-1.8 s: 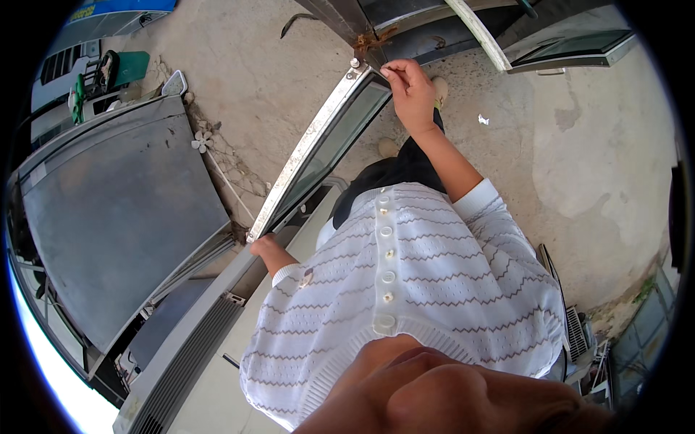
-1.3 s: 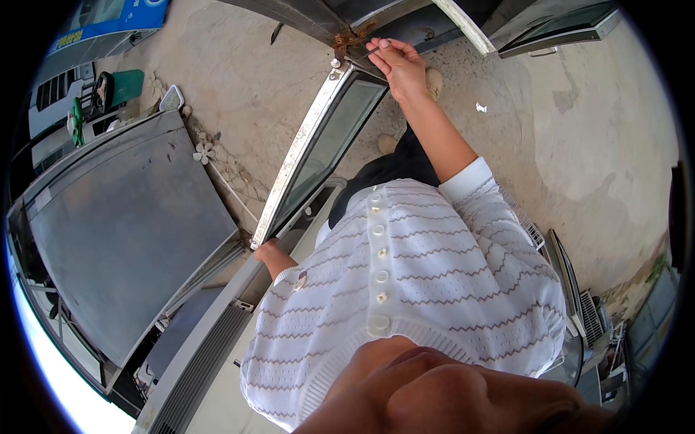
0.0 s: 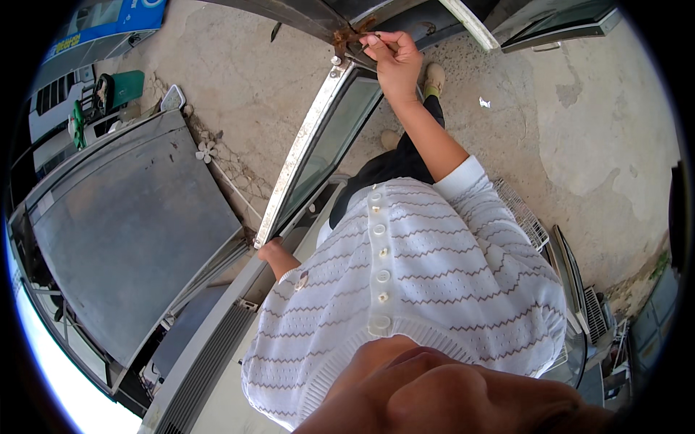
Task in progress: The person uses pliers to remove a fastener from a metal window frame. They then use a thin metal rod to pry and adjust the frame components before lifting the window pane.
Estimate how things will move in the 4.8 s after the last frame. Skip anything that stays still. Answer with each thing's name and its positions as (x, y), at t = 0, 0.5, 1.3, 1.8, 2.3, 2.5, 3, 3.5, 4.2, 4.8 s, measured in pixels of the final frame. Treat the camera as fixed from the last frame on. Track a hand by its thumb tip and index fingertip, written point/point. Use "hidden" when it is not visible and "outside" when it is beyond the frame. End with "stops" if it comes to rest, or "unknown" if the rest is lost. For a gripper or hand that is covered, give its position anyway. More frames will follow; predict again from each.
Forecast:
right hand: (372, 38)/(378, 38) (357, 53)/(365, 52) (338, 69)/(334, 67) (339, 72)/(335, 71) (339, 75)/(334, 76) (341, 78)/(335, 77) (383, 42)/(390, 42) (382, 41)/(387, 43) (379, 45)/(387, 48) (365, 48)/(370, 50)

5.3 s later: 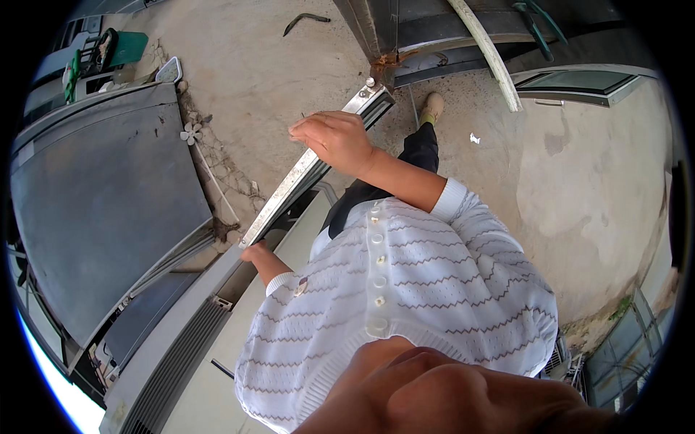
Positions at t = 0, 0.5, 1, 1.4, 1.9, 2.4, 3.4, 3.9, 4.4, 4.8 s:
metal-framed glass door panel: (307, 170) (318, 150) (318, 151) (317, 158) (317, 145) (306, 137) (295, 153) stops
teal-handled pliers: (536, 24) (536, 24) (536, 24) (530, 2) (531, 187) (438, 159) (425, 130) (403, 128) (417, 133) (430, 132)
left hand: (242, 246)/(242, 235) (243, 240)/(243, 229) (241, 241)/(242, 229) (242, 247)/(243, 234) (238, 239)/(240, 223) (229, 233)/(231, 225) (225, 228)/(228, 220) (247, 225)/(243, 219) (240, 230)/(237, 227) (236, 231)/(234, 227)
right hand: (305, 131)/(304, 130) (484, 47)/(483, 38) outside (515, 13)/outside (523, 150)/(491, 113) (416, 152)/(410, 142) (415, 134)/(388, 131) (390, 135)/(364, 127) (407, 128)/(373, 126) (413, 127)/(389, 129)

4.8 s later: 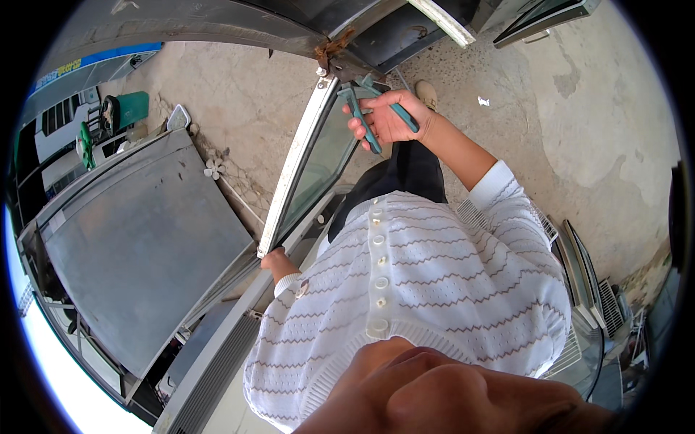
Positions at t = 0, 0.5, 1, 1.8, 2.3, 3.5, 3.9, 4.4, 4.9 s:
metal-framed glass door panel: (308, 161) (316, 152) (315, 153) (320, 158) (328, 156) stops
teal-handled pliers: (366, 102) (412, 82) (376, 83) (376, 64) (367, 58) outside stops
hammer with long white handle: (443, 20) (443, 20) (443, 20) (443, 20) (443, 20) outside (428, 24) outside outside
left hand: (273, 250)/(270, 247) (282, 248)/(279, 247) (281, 250)/(278, 250) (281, 256)/(281, 259) (278, 253)/(279, 257) (282, 259)/(278, 245) (273, 252)/(270, 240) stops
right hand: (367, 104)/(346, 115) (405, 100)/(401, 96) (388, 100)/(379, 91) (393, 71)/(391, 54) (376, 79)/(379, 60) outside (372, 32)/(370, 15) outside outside

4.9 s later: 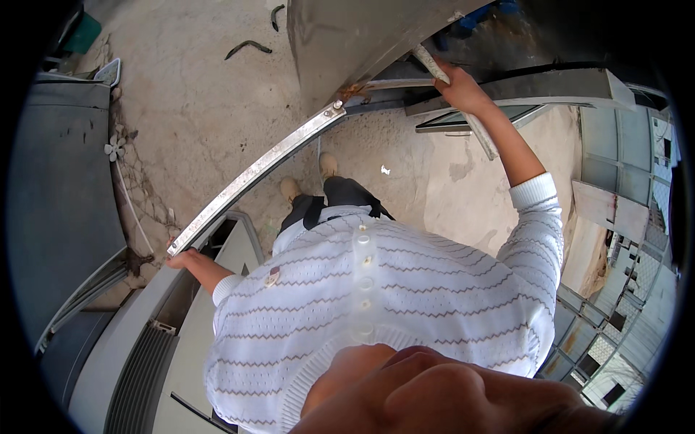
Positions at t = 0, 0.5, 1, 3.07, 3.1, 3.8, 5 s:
metal-framed glass door panel: (255, 176) (253, 173) (253, 174) (275, 188) (275, 188) (279, 182) (279, 179)
hammer with long white handle: (454, 98) (471, 95) (473, 101) (434, 79) stops
left hand: (166, 257)/(167, 241) (163, 256)/(165, 238) (163, 255)/(165, 240) (186, 278)/(187, 266) (187, 279)/(188, 267) (191, 283)/(195, 269) (180, 266)/(182, 252)
right hand: (432, 79)/(431, 53) (445, 72)/(447, 51) (452, 82)/(453, 62) (343, 127)/(349, 143) (344, 130)/(350, 144) (358, 122)/(366, 136) (368, 143)/(361, 146)

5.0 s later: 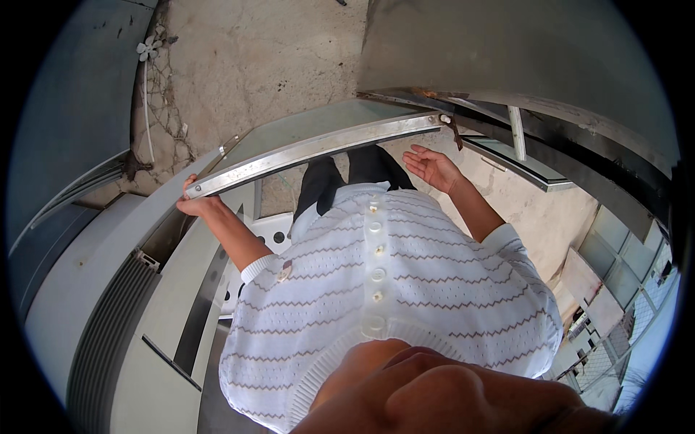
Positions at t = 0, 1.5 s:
metal-framed glass door panel: (315, 141) (335, 125)
left hand: (182, 196)/(189, 182) (215, 131)/(254, 119)
right hand: (421, 148)/(411, 146) (415, 163)/(421, 144)

